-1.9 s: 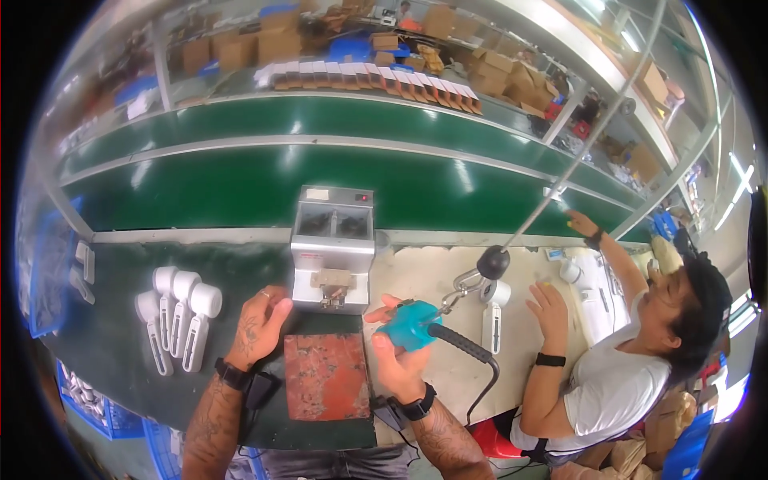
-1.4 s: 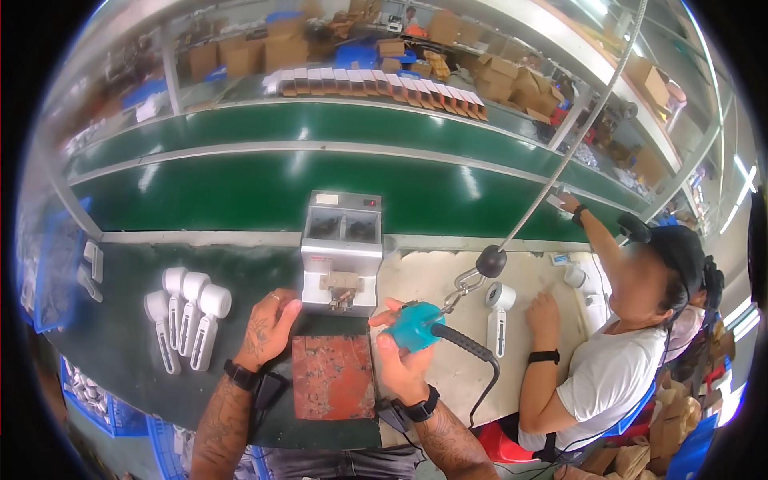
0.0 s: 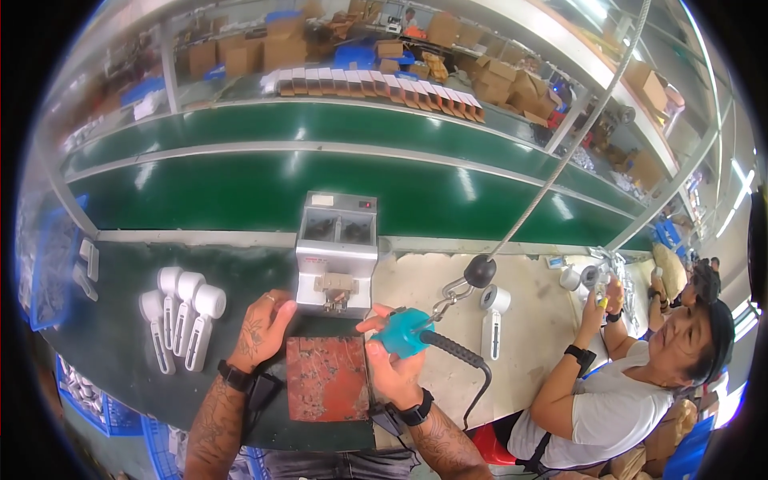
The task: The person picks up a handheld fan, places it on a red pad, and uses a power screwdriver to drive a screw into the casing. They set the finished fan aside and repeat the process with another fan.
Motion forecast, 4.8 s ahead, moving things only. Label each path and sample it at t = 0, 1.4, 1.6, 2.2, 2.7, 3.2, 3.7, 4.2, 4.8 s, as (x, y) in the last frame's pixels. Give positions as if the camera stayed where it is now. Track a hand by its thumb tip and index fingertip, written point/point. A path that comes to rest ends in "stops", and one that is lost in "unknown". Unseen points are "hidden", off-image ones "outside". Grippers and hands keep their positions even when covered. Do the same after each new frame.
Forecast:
teal power screwdriver: (403, 332) (394, 335) (412, 324) (512, 392) (499, 377) (389, 256) (373, 260) (418, 324) (407, 319)
white handheld fan: (493, 317) (493, 317) (493, 317) (493, 317) (374, 367) (347, 362) (347, 368) (355, 367) (356, 366)
left hand: (288, 303)/(288, 301) (284, 298)/(286, 299) (283, 292)/(285, 286) (491, 325)/(481, 313) (362, 371)/(357, 360) (356, 378)/(356, 352) stops
right hand: (366, 341)/(374, 318) (366, 346)/(380, 311) (382, 348)/(389, 312) (486, 400)/(495, 370) (485, 385)/(467, 359) (363, 250)/(354, 247) (350, 260)/(341, 263) (392, 333)/(383, 307) (380, 328)/(372, 324)

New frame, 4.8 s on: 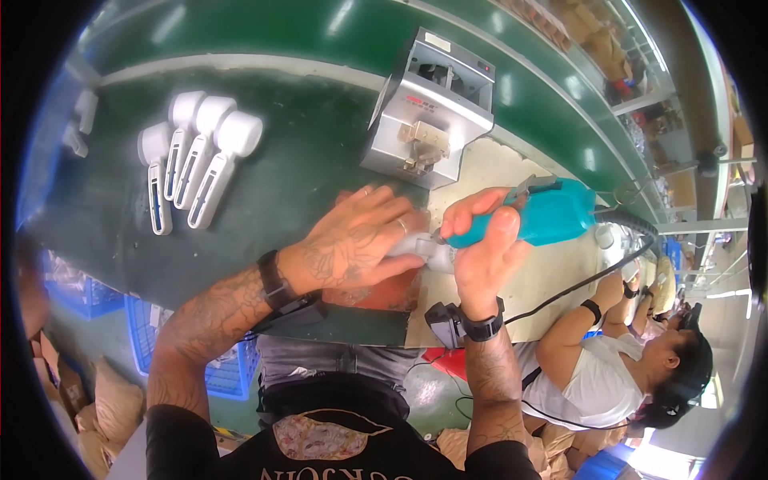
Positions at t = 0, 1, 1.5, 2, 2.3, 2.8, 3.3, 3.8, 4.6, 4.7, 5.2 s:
teal power screwdriver: (534, 215) (561, 229) (537, 255) (523, 233) (619, 244) (530, 197) (490, 195) (491, 214) (472, 205) (473, 205) (483, 213)
white handheld fan: (422, 248) (424, 249) (418, 249) (417, 244) (403, 274) (249, 158) (238, 163) stops
left hand: (412, 261)/(419, 230) (406, 256)/(416, 235) (402, 258)/(422, 227) (402, 256)/(424, 231) (375, 287)/(394, 274) (245, 202)/(254, 162) (342, 136)/(347, 132) (348, 150)/(345, 145) (346, 144)/(349, 143) (347, 144)/(351, 143) (337, 139)/(340, 127)
right hand: (510, 216)/(475, 204) (547, 225)/(498, 188) (521, 266)/(483, 222) (482, 235)/(467, 215) (617, 226)/(590, 199) (504, 183)/(508, 175) (459, 194)/(475, 181) (454, 213)/(471, 188) (440, 211)/(463, 184) (442, 212)/(464, 185) (444, 215)/(468, 191)

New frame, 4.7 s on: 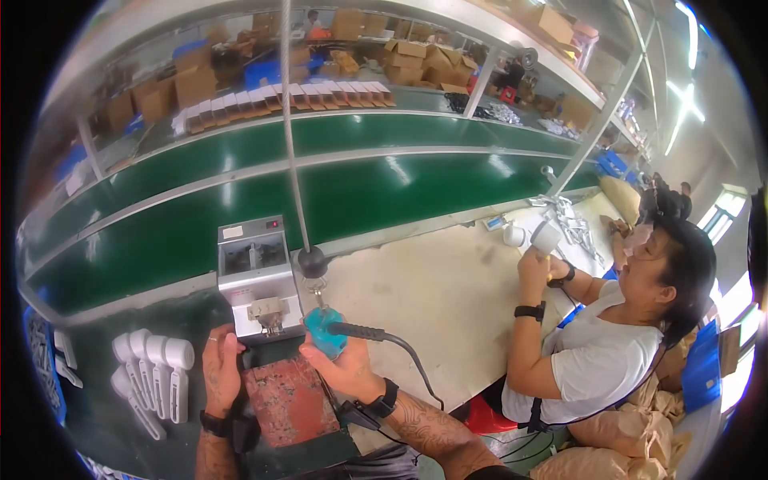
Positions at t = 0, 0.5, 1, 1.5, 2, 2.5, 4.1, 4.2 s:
teal power screwdriver: (324, 330) (339, 329) (335, 328) (341, 323) (350, 331) (350, 331) (346, 342) (348, 341)
white handheld fan: (179, 373) (179, 373) (181, 374) (189, 309) (196, 320) (219, 320) (225, 319) (227, 319)
left hand: (229, 335)/(235, 330) (217, 336)/(217, 326) (190, 387)/(177, 382) (189, 324)/(191, 318) (203, 331)/(199, 325) (228, 335)/(216, 324) (232, 336)/(224, 328) (232, 335)/(224, 327)

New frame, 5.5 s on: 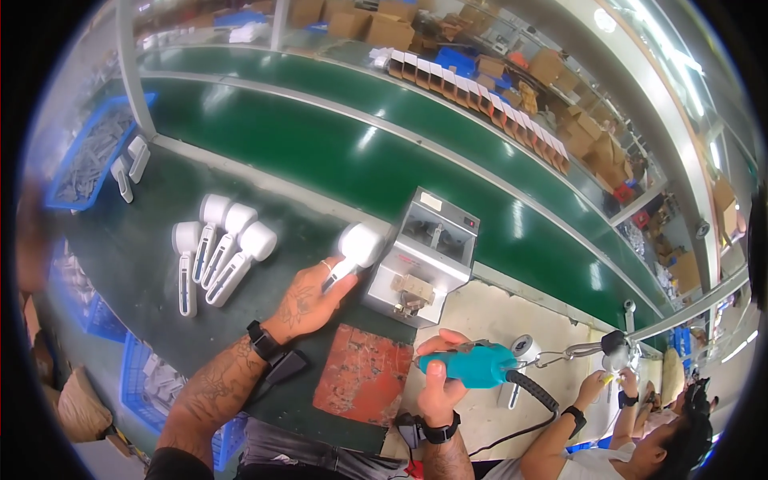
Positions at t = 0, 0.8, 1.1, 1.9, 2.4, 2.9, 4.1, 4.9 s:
teal power screwdriver: (473, 365) (473, 366) (473, 365) (475, 364) (451, 359) (435, 346) (429, 342) (425, 334)
white handheld fan: (349, 262) (351, 262) (349, 260) (351, 261) (340, 259) (337, 258) stops
left hand: (352, 281)/(348, 267) (352, 284)/(346, 268) (349, 281)/(344, 267) (351, 282)/(343, 267) (345, 282)/(342, 272) (339, 277)/(336, 275) (331, 267)/(331, 268) (334, 267)/(333, 268)
right hand: (433, 363)/(446, 330) (433, 362)/(445, 333) (435, 365)/(448, 330) (441, 363)/(452, 332) (419, 359)/(432, 336) (412, 350)/(428, 330) (411, 352)/(433, 325) (407, 346)/(432, 319)

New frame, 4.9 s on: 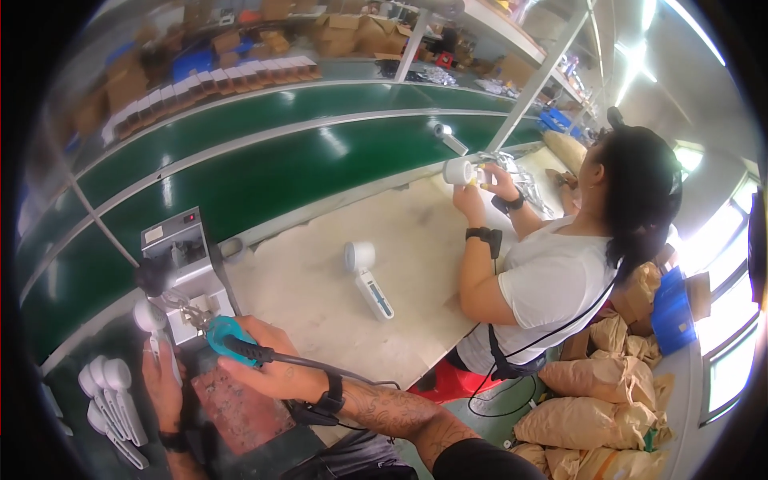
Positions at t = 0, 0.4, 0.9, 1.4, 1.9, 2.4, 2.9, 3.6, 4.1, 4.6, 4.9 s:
teal power screwdriver: (230, 340) (243, 344) (233, 342) (235, 334) (241, 314) (239, 326) (248, 327) (235, 329) (233, 327) (337, 279) (456, 300)
white handheld fan: (157, 335) (157, 335) (157, 334) (156, 332) (158, 330) (158, 331) (159, 333) (158, 334) (146, 369) (147, 391) (147, 391)
left hand: (162, 343)/(168, 342) (164, 346)/(168, 343) (164, 345)/(167, 342) (165, 344)/(166, 337) (166, 339)/(167, 334) (166, 343)/(168, 339) (169, 344)/(170, 341) (166, 344)/(169, 340) (156, 381)/(143, 370) (237, 357)/(235, 349) (361, 273)/(337, 269)
right hand: (225, 363)/(225, 323) (229, 365)/(227, 336) (227, 363)/(227, 326) (226, 359)/(226, 324) (232, 338)/(235, 302) (232, 352)/(234, 319) (234, 352)/(236, 324) (230, 357)/(226, 319) (227, 354)/(227, 315) (320, 311)/(319, 287) (431, 310)/(428, 280)

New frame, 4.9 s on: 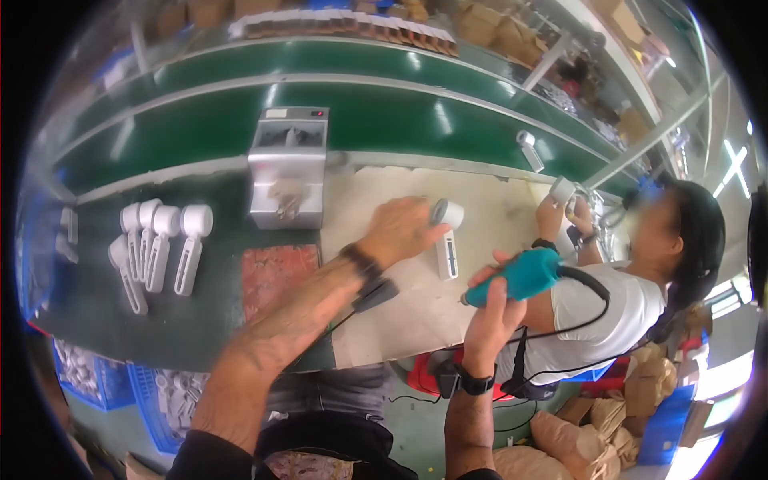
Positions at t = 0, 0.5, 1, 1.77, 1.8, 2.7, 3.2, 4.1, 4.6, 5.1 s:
teal power screwdriver: (518, 277) (493, 304) (415, 296) (395, 291) stops
white handheld fan: (446, 234) (441, 251) (343, 271) (404, 250) (403, 250) (464, 244) (473, 251) (524, 234) (553, 224) hidden
left hand: (442, 229)/(422, 218) (434, 258)/(423, 247) (341, 286)/(332, 275) (397, 274)/(402, 267) (397, 277)/(403, 267) (254, 246)/(255, 255) (262, 251)/(263, 256) stops
right hand: (496, 276)/(501, 253) (465, 306)/(469, 279) (384, 308)/(393, 274) (408, 279)/(429, 255) (409, 278)/(430, 253) (461, 264)/(480, 253) (457, 273)/(470, 260) (420, 269)/(427, 253) (435, 284)/(432, 277) (438, 299)/(452, 287)

